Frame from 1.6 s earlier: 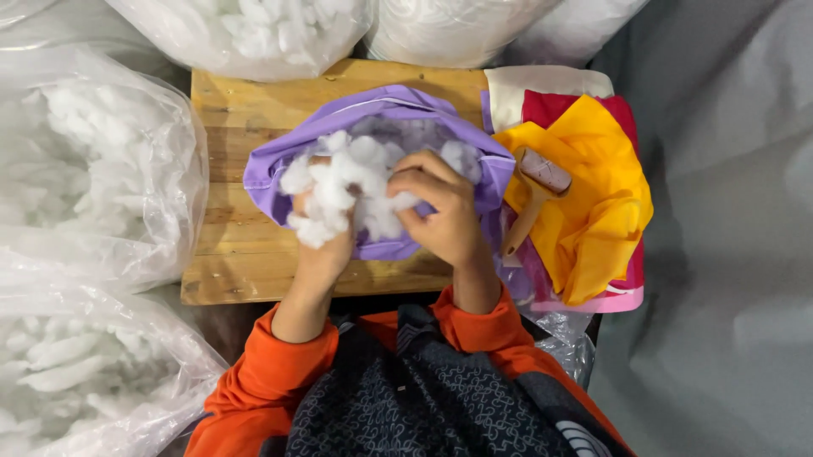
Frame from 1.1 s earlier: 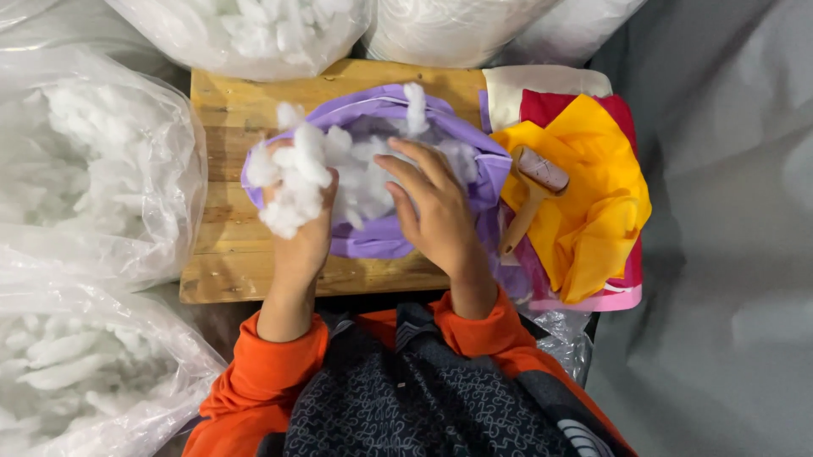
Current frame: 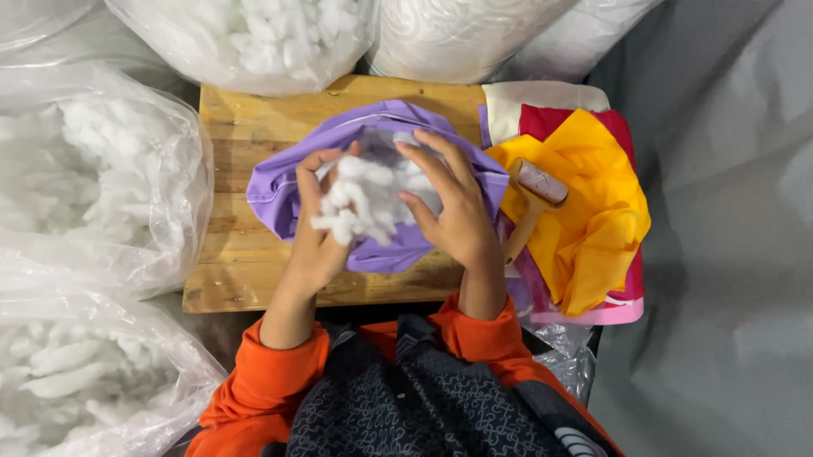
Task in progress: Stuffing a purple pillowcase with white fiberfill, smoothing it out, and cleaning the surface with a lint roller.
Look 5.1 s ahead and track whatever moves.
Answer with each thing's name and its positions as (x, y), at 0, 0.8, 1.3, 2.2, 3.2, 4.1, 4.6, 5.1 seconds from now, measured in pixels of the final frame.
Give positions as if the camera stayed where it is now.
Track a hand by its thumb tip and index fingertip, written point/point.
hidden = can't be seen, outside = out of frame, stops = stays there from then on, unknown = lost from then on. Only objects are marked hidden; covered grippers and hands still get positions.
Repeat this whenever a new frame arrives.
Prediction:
purple pillowcase: (379, 184) (379, 184) (379, 184) (379, 184) (377, 236) (405, 167) (387, 206) (373, 192)
white fiberfill stuffing: (366, 197) (377, 205) (394, 185) (385, 161) (402, 235) hidden hidden hidden
left hand: (354, 209)/(340, 155) (369, 230)/(359, 133) (363, 191)/(341, 140) (370, 192)/(369, 177) (187, 228)/(228, 202) (166, 187)/(198, 143) (393, 290)/(396, 264) (380, 258)/(393, 229)
right hand: (403, 186)/(397, 145) (362, 222)/(350, 187) (443, 155)/(444, 138) (406, 210)/(403, 186) (553, 201)/(548, 201) (675, 184)/(636, 172) (464, 291)/(451, 274) (362, 167)/(364, 128)

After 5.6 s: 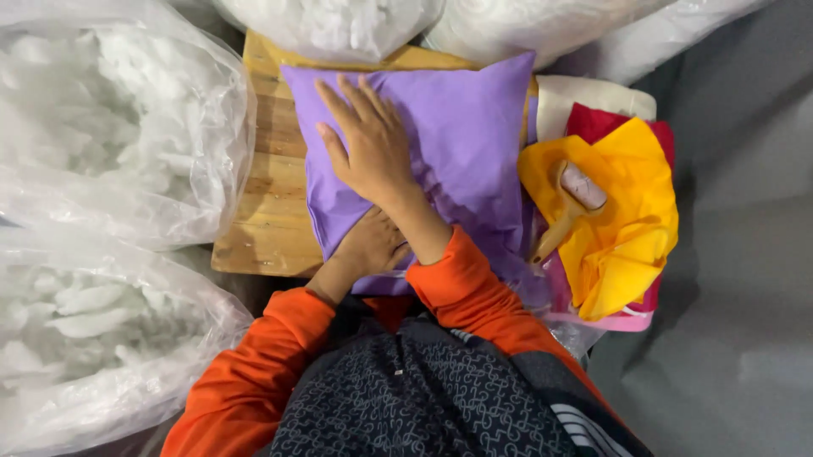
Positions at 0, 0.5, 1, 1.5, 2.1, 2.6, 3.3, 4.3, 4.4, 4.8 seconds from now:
purple pillowcase: (417, 175) (407, 176) (424, 176) (424, 190) (420, 185) (417, 187) (418, 180) (401, 181) (412, 185) (407, 190)
left hand: (417, 250)/(421, 229) (422, 254)/(436, 224) (418, 254)/(436, 219) (423, 146)/(412, 106) (357, 100)/(338, 72) (386, 118)/(364, 84) (476, 303)/(472, 215) (334, 238)/(262, 244) (365, 216)/(311, 195) (420, 171)/(413, 134)
right hand: (328, 132)/(328, 93) (400, 124)/(407, 88) (465, 123)/(474, 96) (442, 121)/(455, 94) (477, 83)/(490, 67) (450, 110)/(463, 84) (500, 209)/(525, 167) (446, 212)/(460, 171) (463, 191)/(482, 154) (421, 165)/(424, 136)

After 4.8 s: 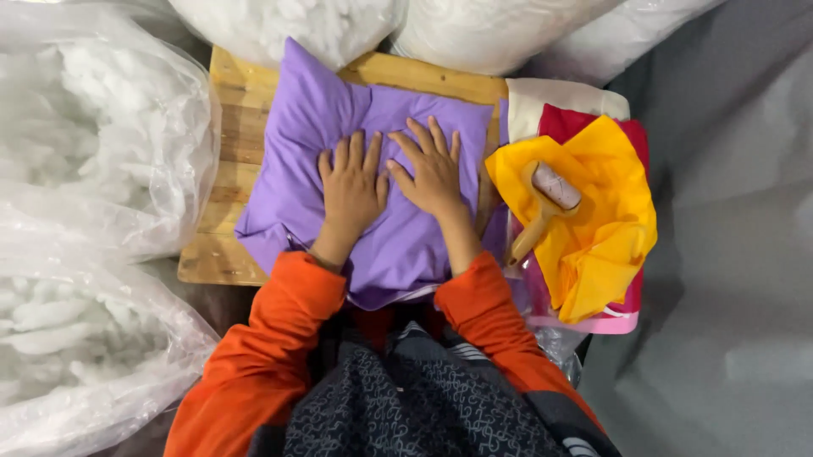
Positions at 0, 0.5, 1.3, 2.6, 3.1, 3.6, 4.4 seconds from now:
purple pillowcase: (375, 184) (362, 182) (369, 166) (404, 227) (425, 153) (379, 132) (363, 128)
white fiberfill stuffing: hidden hidden hidden (390, 244) (443, 122) (443, 107) (404, 124)
left hand: (384, 163)/(376, 126) (325, 111)/(294, 82) (378, 175)/(362, 130) (215, 197)/(230, 190) (217, 85)/(222, 67) unknown
right hand: (387, 158)/(389, 128) (385, 145)/(392, 108) (400, 175)/(401, 140) (626, 136)/(632, 125) (609, 110)/(620, 115) (504, 143)/(510, 100) (464, 173)/(485, 78)

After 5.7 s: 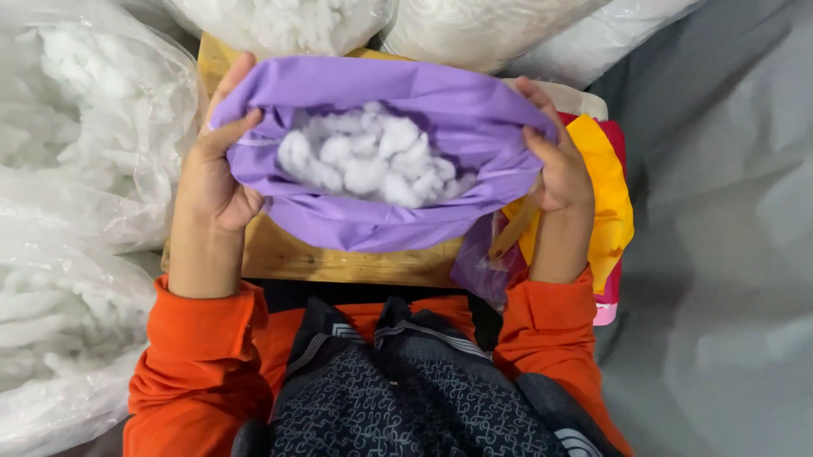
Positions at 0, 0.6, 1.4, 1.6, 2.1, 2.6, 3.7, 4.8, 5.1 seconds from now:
purple pillowcase: (381, 152) (375, 148) (373, 151) (368, 163) (378, 154) (395, 133) (370, 159) (365, 203) (371, 160)
white fiberfill stuffing: (368, 157) (370, 143) (376, 133) (387, 171) (389, 147) (389, 119) (385, 142) (387, 122) (387, 122)
left hand: (256, 119)/(250, 63) (270, 111)/(275, 70) (261, 109)/(236, 76) (386, 169)/(407, 148) (381, 150)/(412, 121) (373, 135)/(373, 115) (360, 204)/(370, 140) (236, 305)/(211, 283) (330, 212)/(271, 187)
right hand: (517, 130)/(515, 88) (413, 163)/(400, 148) (411, 187)/(406, 175) (394, 198)/(388, 177) (417, 176)/(415, 181) (426, 126)/(410, 97) (405, 177)/(398, 155) (268, 229)/(257, 192) (373, 199)/(370, 171)

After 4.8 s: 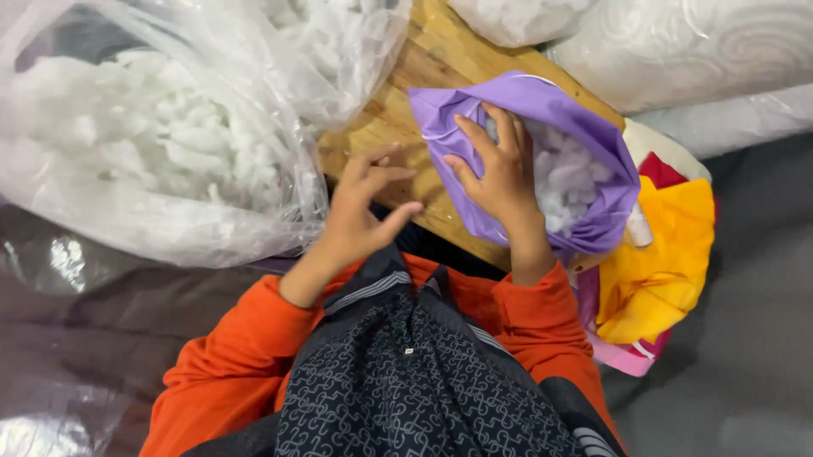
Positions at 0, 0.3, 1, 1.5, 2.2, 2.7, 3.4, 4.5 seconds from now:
purple pillowcase: (533, 165) (531, 135) (546, 108) (559, 106) (538, 123) stops
handful of white fiberfill: hidden hidden hidden hidden hidden hidden (206, 151) (625, 55)
left hand: (421, 199)/(414, 172) (484, 165)/(434, 126) (514, 164)/(560, 128) (531, 172)/(522, 158) (517, 151)/(517, 129) (196, 167)/(85, 97) (213, 178)/(204, 126) (320, 131)/(290, 62)
right hand: (448, 154)/(459, 119) (553, 163)/(566, 138) (550, 178)/(561, 155) (550, 186)/(558, 173) (598, 134)/(604, 122) (271, 185)/(254, 173) (198, 216)/(176, 102) (641, 70)/(698, 46)

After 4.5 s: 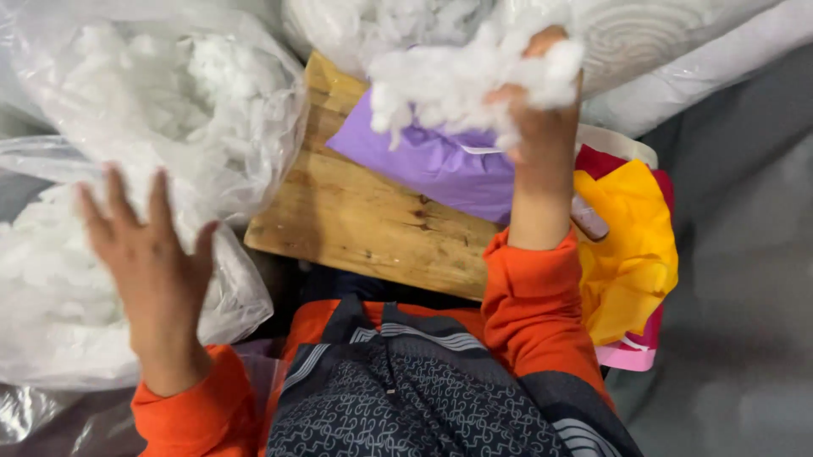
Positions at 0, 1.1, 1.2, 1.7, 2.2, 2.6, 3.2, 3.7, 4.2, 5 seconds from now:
handful of white fiberfill: (470, 86) (459, 134) (456, 151) (435, 131) (453, 133) (418, 129) (447, 127) (438, 128) hidden hidden
left hand: (216, 225)/(161, 177) (467, 163)/(469, 137) (454, 147)/(458, 143) (415, 126)/(419, 134) (450, 140)/(451, 129) (410, 126)/(393, 122) (438, 127)/(431, 118) (388, 97)/(395, 96) (413, 150)/(423, 131) (410, 156)/(415, 146)
right hand: (490, 95)/(528, 64) (465, 163)/(463, 136) (481, 162)/(469, 144) (469, 154)/(468, 138) (447, 170)/(454, 135) (515, 152)/(512, 149) (483, 154)/(489, 116) (521, 148)/(516, 148) (475, 163)/(470, 138) (466, 168)/(463, 156)

